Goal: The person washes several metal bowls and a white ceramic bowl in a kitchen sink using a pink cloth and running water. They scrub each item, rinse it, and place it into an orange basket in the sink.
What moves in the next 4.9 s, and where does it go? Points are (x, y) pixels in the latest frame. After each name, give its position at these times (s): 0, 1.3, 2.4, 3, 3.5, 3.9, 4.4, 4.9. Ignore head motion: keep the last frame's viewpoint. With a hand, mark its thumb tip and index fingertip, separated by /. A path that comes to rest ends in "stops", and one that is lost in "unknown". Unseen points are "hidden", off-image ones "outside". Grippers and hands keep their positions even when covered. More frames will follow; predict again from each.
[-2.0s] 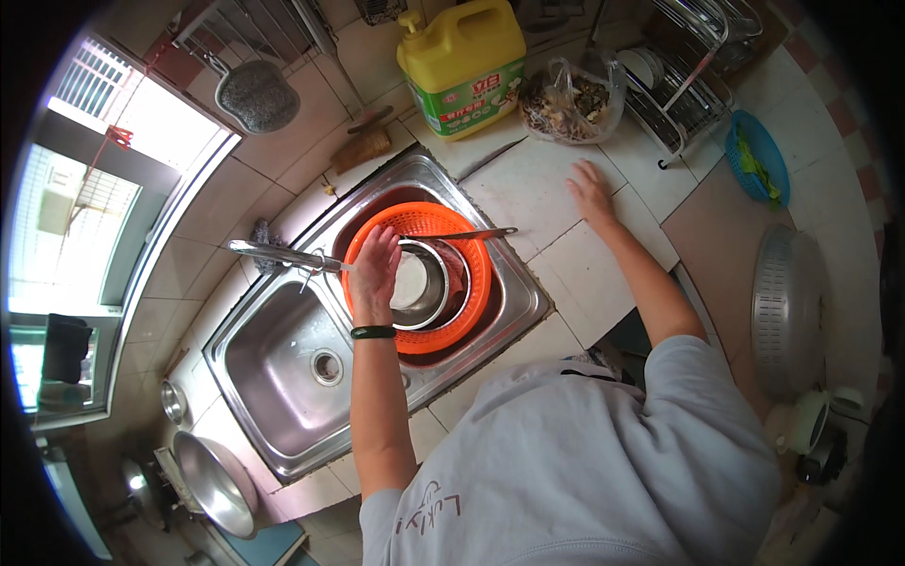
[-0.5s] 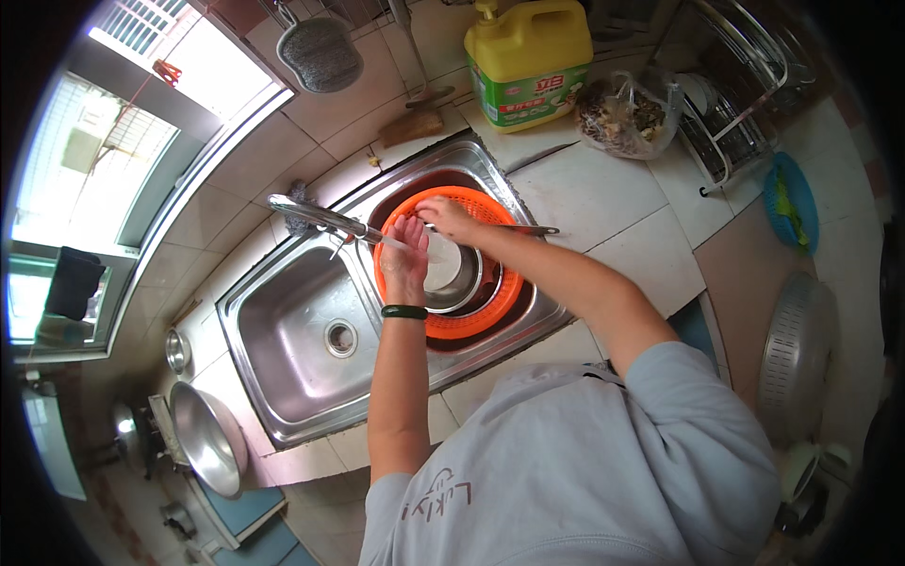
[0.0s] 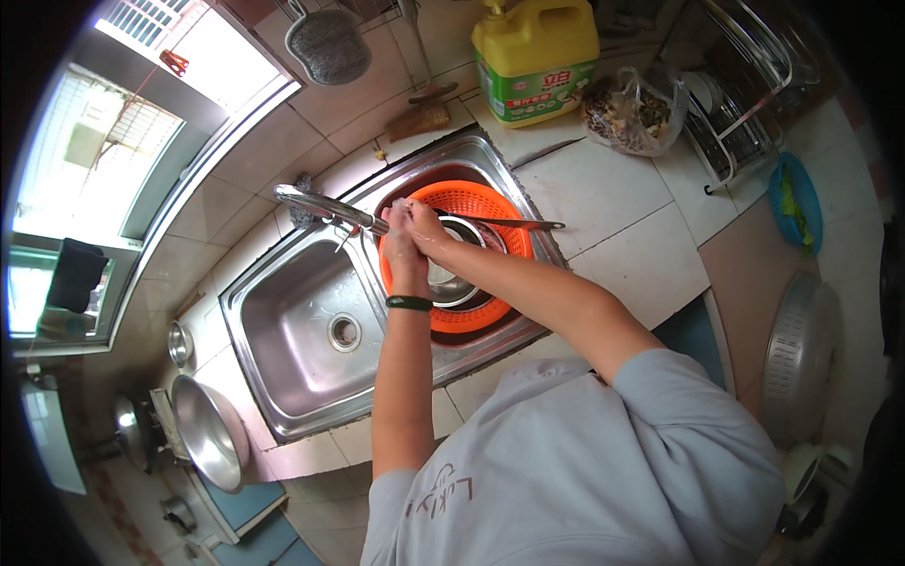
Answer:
long-handled metal ladle: (492, 221) (492, 221) (492, 221) (492, 221) (473, 225) (478, 240) (472, 274) (411, 209)
left hand: (395, 206)/(400, 203) (419, 196)/(435, 186) (489, 256)/(498, 252) (410, 211)/(416, 199) (436, 269)/(403, 251) (437, 268)/(407, 252) (430, 268)/(402, 252) (434, 231)/(441, 233)
right hand: (394, 216)/(394, 222) (489, 167)/(478, 167) (551, 267)/(542, 258) (487, 270)/(487, 269) (495, 233)/(496, 225) (508, 250)/(509, 245) (476, 265)/(467, 262) (415, 212)/(420, 217)

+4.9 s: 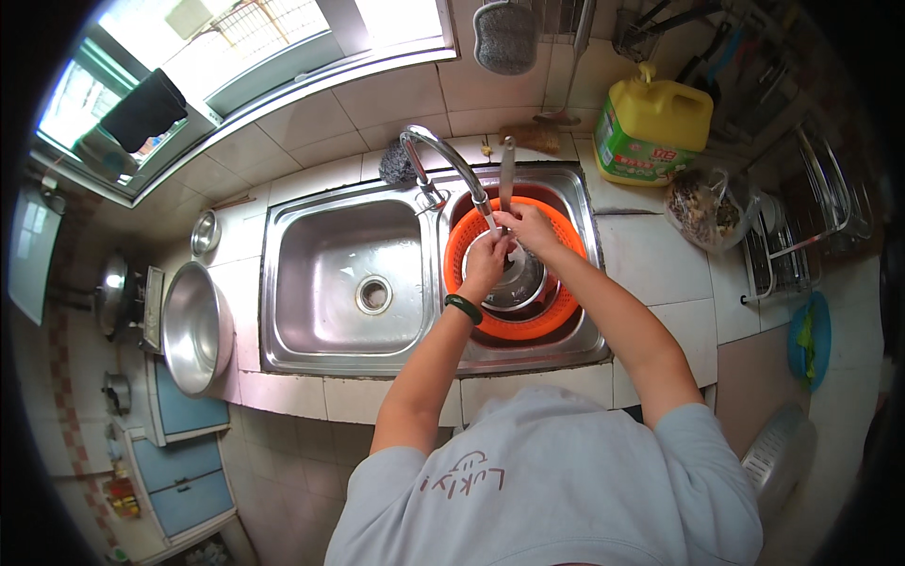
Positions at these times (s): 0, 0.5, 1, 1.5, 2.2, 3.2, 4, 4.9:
long-handled metal ladle: (506, 207) (499, 218) (492, 214) (493, 215) (490, 216) (497, 223) (491, 224) (492, 235)
left hand: (507, 238)/(512, 242) (501, 246)/(509, 254) (494, 245)/(504, 251) (494, 249)/(505, 254) (497, 263)/(498, 263) (470, 200)/(484, 188) (471, 202)/(486, 192) (468, 195)/(485, 190)
right hand: (499, 214)/(499, 220) (493, 178)/(482, 190) (482, 205)/(475, 216) (483, 209)/(474, 216) (482, 236)/(481, 245) (498, 217)/(487, 227) (497, 220)/(487, 228) (490, 187)/(487, 184)

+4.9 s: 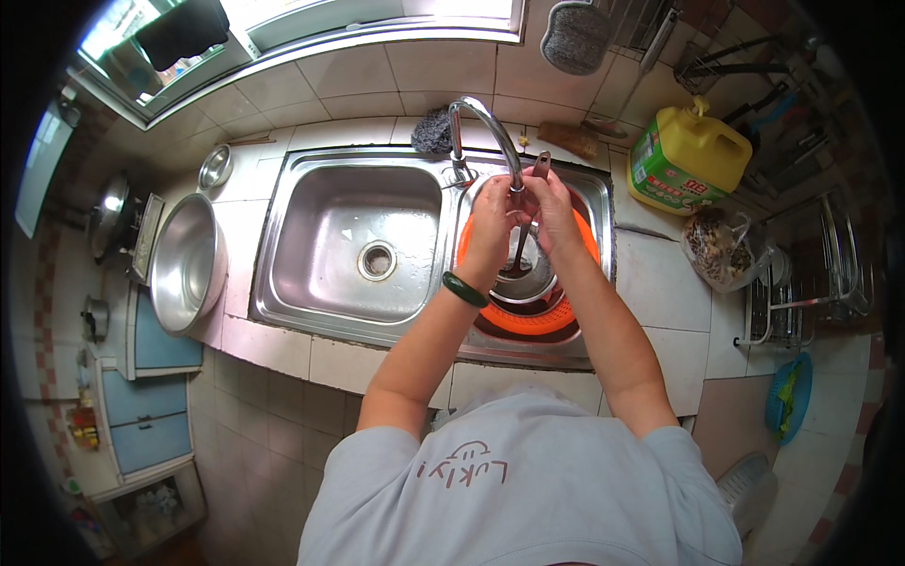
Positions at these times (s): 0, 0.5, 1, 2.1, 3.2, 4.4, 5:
left hand: (504, 179)/(521, 178) (497, 180)/(519, 177) (499, 182)/(524, 171) (494, 194)/(508, 189) (503, 188)/(518, 177) stops
right hand: (527, 177)/(524, 173) (521, 185)/(521, 176) (522, 179)/(518, 172) (520, 202)/(518, 198) (529, 178)/(527, 179) (530, 193)/(527, 185) (522, 213)/(525, 200)

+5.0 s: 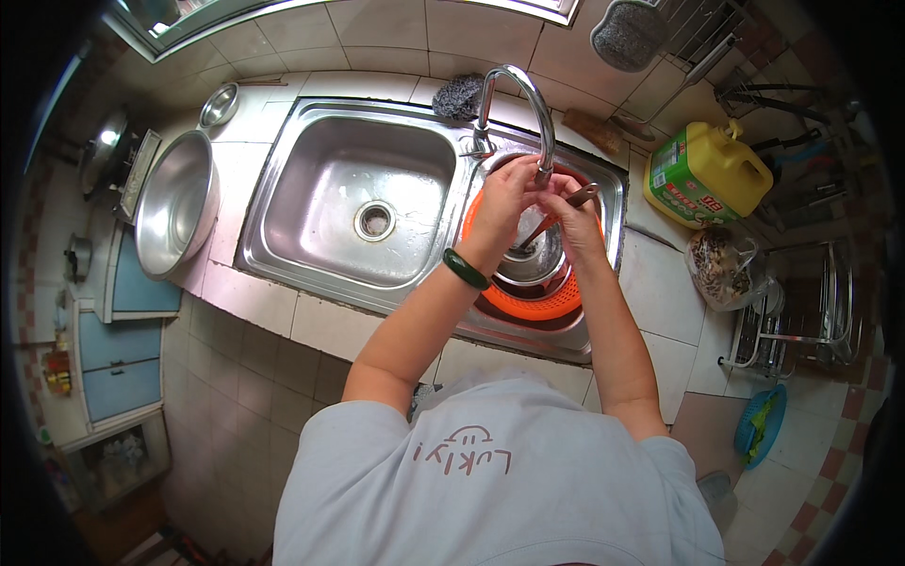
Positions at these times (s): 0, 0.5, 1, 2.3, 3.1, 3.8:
long-handled metal ladle: (549, 221) (550, 221) (551, 216) (571, 220) (600, 205) (475, 196)
left hand: (532, 164)/(545, 160) (536, 156)/(551, 164) (546, 168)/(544, 173) (523, 214)/(526, 208) (529, 178)/(544, 186) (393, 195)/(401, 197)
right hand: (541, 194)/(545, 182) (542, 193)/(547, 187) (534, 199)/(532, 193) (608, 175)/(593, 194) (666, 190)/(651, 196) (512, 172)/(499, 172)

